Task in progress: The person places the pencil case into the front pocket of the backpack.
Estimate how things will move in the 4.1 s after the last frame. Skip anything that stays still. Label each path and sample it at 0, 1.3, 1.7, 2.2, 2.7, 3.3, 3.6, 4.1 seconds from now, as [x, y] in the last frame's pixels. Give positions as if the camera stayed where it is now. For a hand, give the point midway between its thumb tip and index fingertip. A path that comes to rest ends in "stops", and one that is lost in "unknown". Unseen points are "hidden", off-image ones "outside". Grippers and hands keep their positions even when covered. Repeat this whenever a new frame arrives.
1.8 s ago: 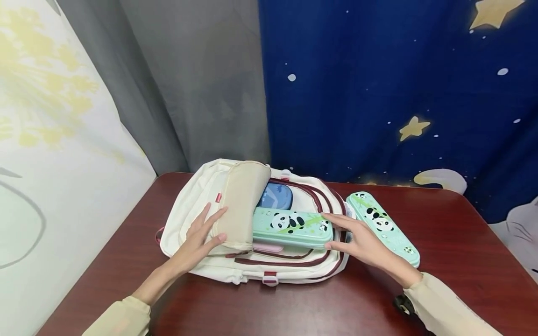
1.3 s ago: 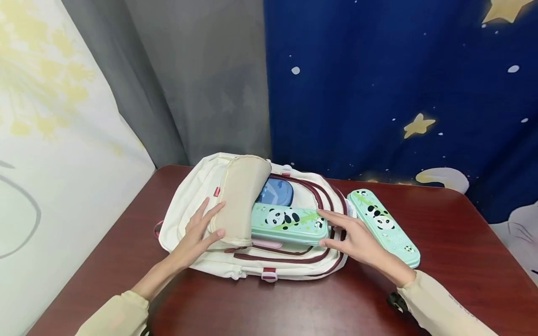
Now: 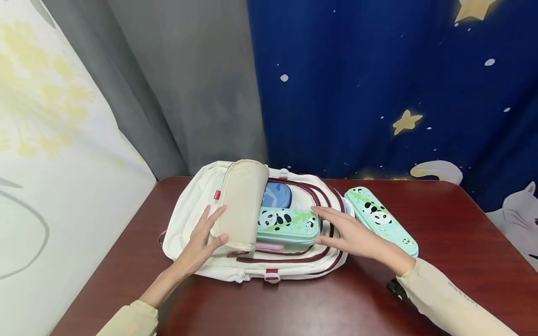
right hand: [310, 224] [306, 223] [302, 222] [299, 223] [297, 221] [294, 222] [292, 223] [289, 223]

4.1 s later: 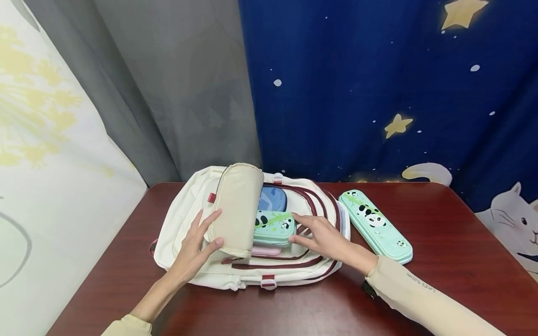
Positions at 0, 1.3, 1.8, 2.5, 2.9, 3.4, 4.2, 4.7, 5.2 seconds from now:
right hand: [285, 227] [284, 224] [285, 225] [282, 224] [281, 227] [281, 226] [350, 222] [369, 233] [369, 236]

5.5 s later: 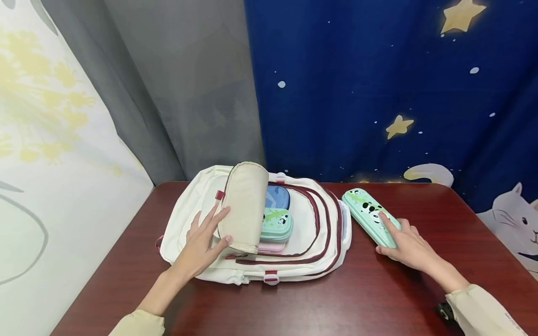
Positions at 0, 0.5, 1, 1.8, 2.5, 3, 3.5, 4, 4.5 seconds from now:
mint green panda pencil case: [372, 218] [367, 200] [331, 192] [303, 200] [299, 196] [299, 196] [298, 195] [295, 195] hidden
left hand: [225, 224] [225, 224] [225, 224] [225, 224] [226, 224] [225, 211] stops
right hand: [374, 230] [372, 214] [341, 208] [315, 211] [316, 203] [315, 203] stops

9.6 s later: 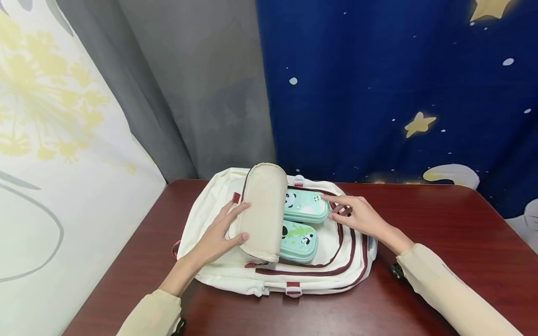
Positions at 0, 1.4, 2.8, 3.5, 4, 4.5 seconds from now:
mint green panda pencil case: [305, 206] [326, 221] [321, 220] stops
white backpack with maroon trim: [277, 233] [293, 253] stops
left hand: [244, 221] [256, 241] [255, 242] [253, 238] [252, 235] [253, 233]
right hand: [322, 207] [345, 222] [337, 220] [340, 219] [336, 216] [335, 229]

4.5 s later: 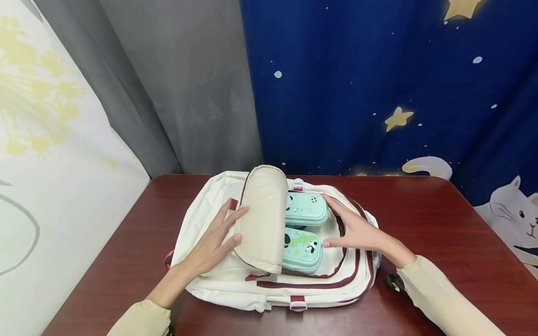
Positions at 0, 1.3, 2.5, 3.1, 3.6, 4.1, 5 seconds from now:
mint green panda pencil case: [302, 250] [294, 246] stops
mint green panda pencil case: [306, 208] [298, 210] [294, 208] stops
right hand: [318, 218] [306, 225] [310, 229] [302, 230] [306, 224] [330, 221] unknown

